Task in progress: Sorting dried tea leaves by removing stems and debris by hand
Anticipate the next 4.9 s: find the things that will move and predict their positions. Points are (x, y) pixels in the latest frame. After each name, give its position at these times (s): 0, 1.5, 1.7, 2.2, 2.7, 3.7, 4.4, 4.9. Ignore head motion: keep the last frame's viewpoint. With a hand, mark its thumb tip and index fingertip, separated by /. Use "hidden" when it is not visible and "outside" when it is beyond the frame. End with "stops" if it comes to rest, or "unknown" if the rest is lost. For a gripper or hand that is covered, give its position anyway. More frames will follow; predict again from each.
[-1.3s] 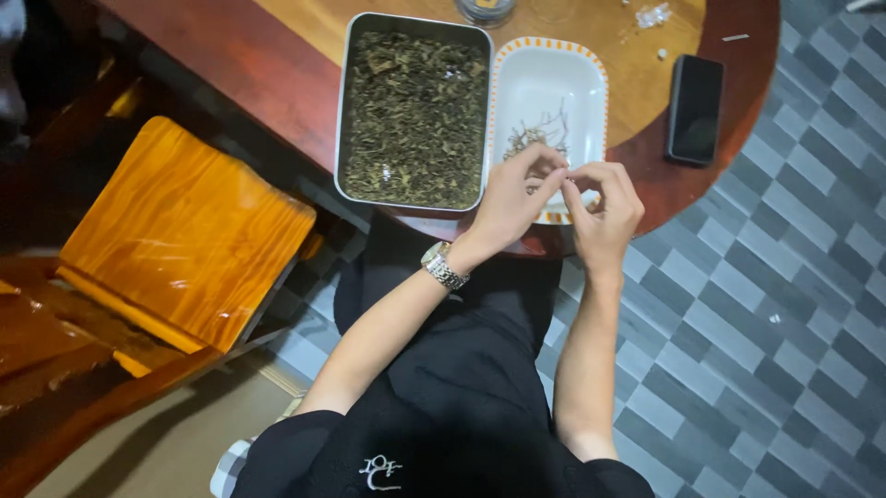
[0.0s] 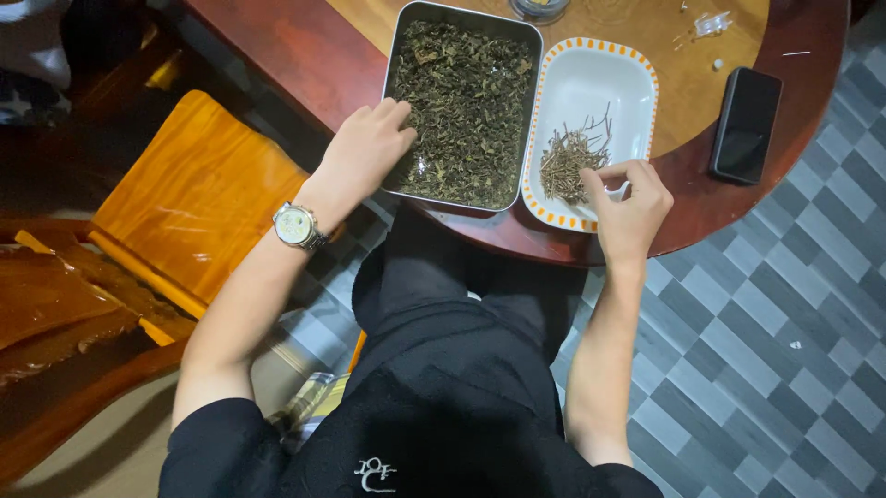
thin dried tea stem: hidden (446, 152) (444, 153) (458, 151) (555, 150) hidden hidden hidden
left hand: (401, 140)/(400, 145) (444, 161)/(438, 156) (442, 162)/(436, 157) (455, 161)/(451, 160) (447, 140)/(449, 139) (437, 147)/(442, 146) (424, 143)/(423, 152) (428, 165)/(424, 164)
right hand: (582, 167)/(598, 178) (449, 150)/(451, 150) (447, 152)/(450, 152) (461, 154)/(464, 154) (553, 143)/(551, 148) (462, 151)/(465, 155) (525, 178)/(530, 180) (523, 181)/(527, 182)

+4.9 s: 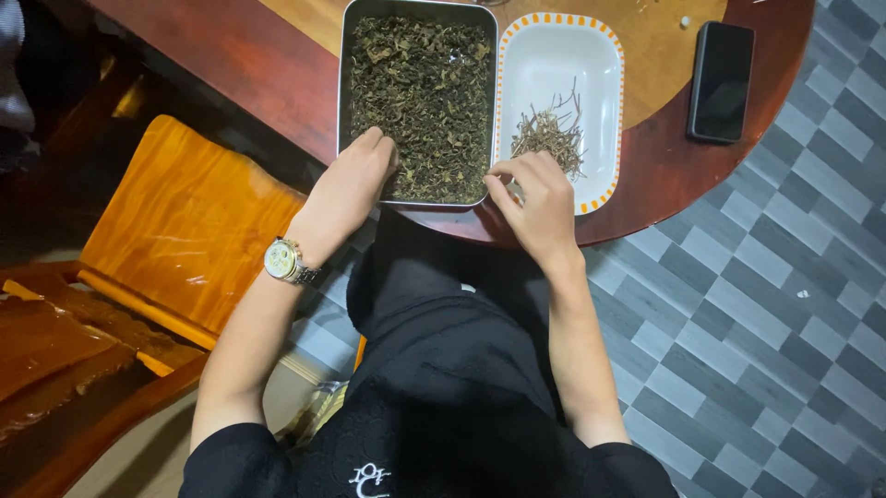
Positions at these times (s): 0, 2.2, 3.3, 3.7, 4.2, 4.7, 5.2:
left hand: (391, 166)/(386, 166) (436, 155)/(435, 154) (389, 145)/(394, 147) (386, 158)/(396, 150) (420, 168)/(419, 161) (438, 159)/(431, 155) (419, 165)/(414, 143)
right hand: (486, 172)/(490, 173) (475, 222)/(461, 154) (529, 155)/(536, 156) (503, 161)/(508, 163) (433, 162)/(441, 159) (461, 151)/(463, 154) (531, 145)/(536, 142)

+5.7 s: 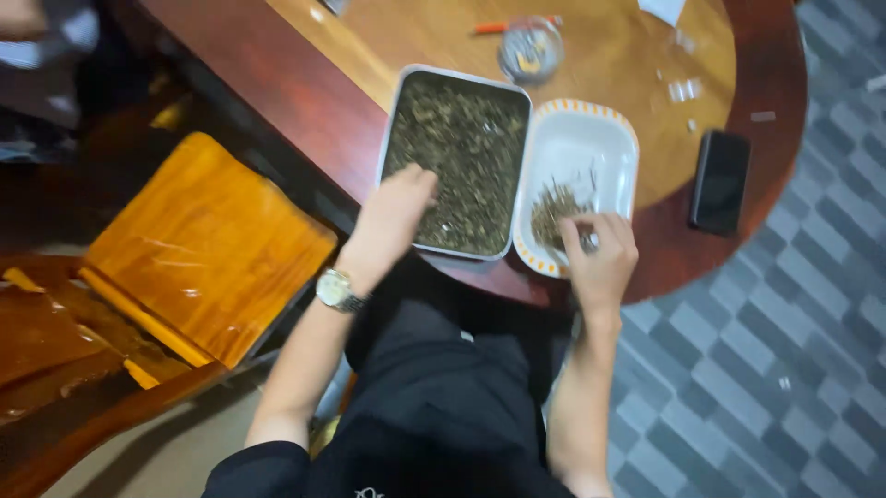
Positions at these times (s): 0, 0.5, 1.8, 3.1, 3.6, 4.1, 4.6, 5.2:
left hand: (430, 206)/(426, 198) (432, 230)/(423, 209) (449, 214)/(446, 211) (440, 230)/(433, 221) (439, 220)/(433, 219) (419, 216)/(413, 217) (406, 217)/(400, 217) (382, 204)/(377, 208)
right hand: (564, 218)/(571, 225) (609, 231)/(616, 232) (487, 211)/(492, 189) (478, 214)/(489, 219) (472, 224)/(478, 221) (449, 222)/(454, 218) (444, 211)/(455, 218) (445, 212)/(443, 210)

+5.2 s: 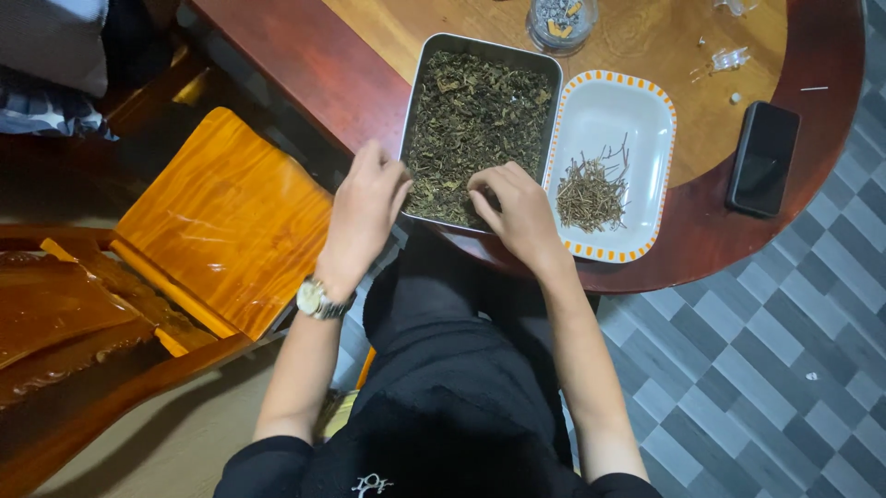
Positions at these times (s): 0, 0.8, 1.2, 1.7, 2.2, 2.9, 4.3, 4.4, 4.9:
thin dried tea stem: hidden hidden (470, 185) (496, 198) (584, 198) hidden hidden hidden hidden
left hand: (407, 182)/(402, 186) (420, 162)/(416, 165) (467, 192)/(461, 194) (493, 201)/(495, 199) (490, 178)/(493, 171) (485, 190)/(484, 173) (471, 185)/(473, 180) (470, 190)/(472, 179) (432, 156)/(431, 152)
right hand: (471, 191)/(469, 189) (497, 198)/(502, 199) (478, 195)/(475, 185) (499, 199)/(501, 198) (581, 196)/(583, 197) (598, 204)/(610, 204) (498, 199)/(504, 192) (495, 197)/(498, 189) (492, 191)/(492, 186)

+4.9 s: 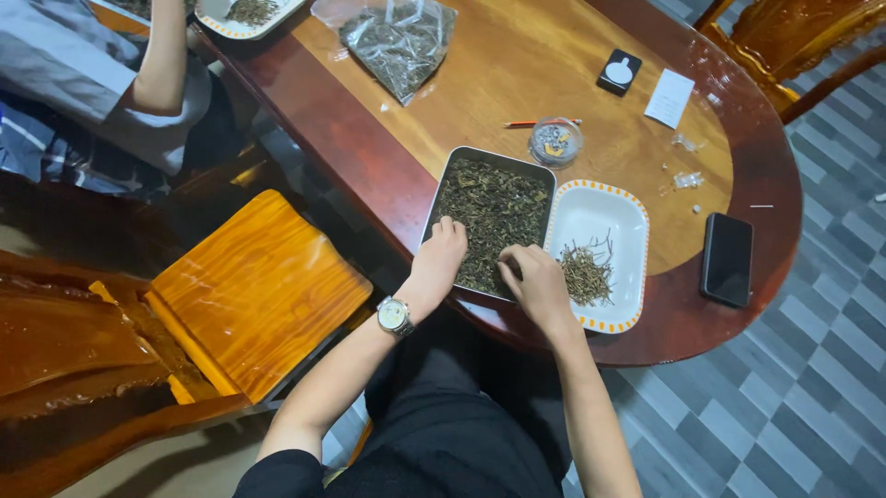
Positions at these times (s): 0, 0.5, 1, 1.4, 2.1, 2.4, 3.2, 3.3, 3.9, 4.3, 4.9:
left hand: (453, 235)/(452, 231) (437, 214)/(446, 211) (443, 228)/(448, 217) (469, 226)/(472, 220) (462, 248)/(456, 247) (462, 257)/(460, 253) (499, 271)/(497, 268) (492, 262)/(488, 263) (459, 250)/(455, 239) (466, 247)/(461, 247) (494, 262)/(492, 262)
right hand: (502, 266)/(501, 261) (506, 263)/(508, 260) (506, 263)/(506, 255) (506, 267)/(509, 264) (539, 269)/(547, 267) (586, 269)/(592, 265) (505, 265)/(506, 264) (507, 261)/(510, 265) (586, 266)/(587, 258) (549, 266)/(553, 263) (508, 257)/(512, 260)

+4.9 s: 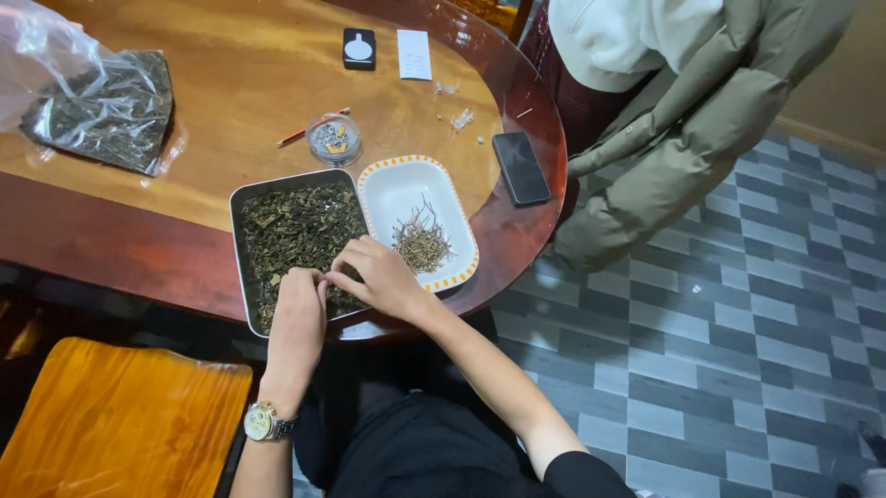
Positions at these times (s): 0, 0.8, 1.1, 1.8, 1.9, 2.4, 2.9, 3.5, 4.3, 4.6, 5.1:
thin dried tea stem: hidden hidden hidden hidden hidden (329, 282) (341, 283) (403, 240) hidden hidden hidden
left hand: (324, 284)/(322, 285) (317, 293)/(313, 293) (291, 290)/(284, 299) (326, 286)/(321, 283) (323, 283)/(320, 281) (328, 287)/(326, 286) (336, 286)/(331, 283) (325, 300)/(316, 301) (321, 292)/(312, 296) (329, 290)/(318, 290) (335, 291)/(324, 292)
right hand: (329, 275)/(335, 274) (327, 287)/(329, 285) (341, 284)/(338, 279) (360, 262)/(366, 264) (358, 267)/(363, 268) (335, 285)/(337, 281) (344, 277)/(349, 279) (401, 243)/(405, 238) (341, 278)/(344, 276) (322, 282)/(331, 280) (329, 284)/(335, 284)

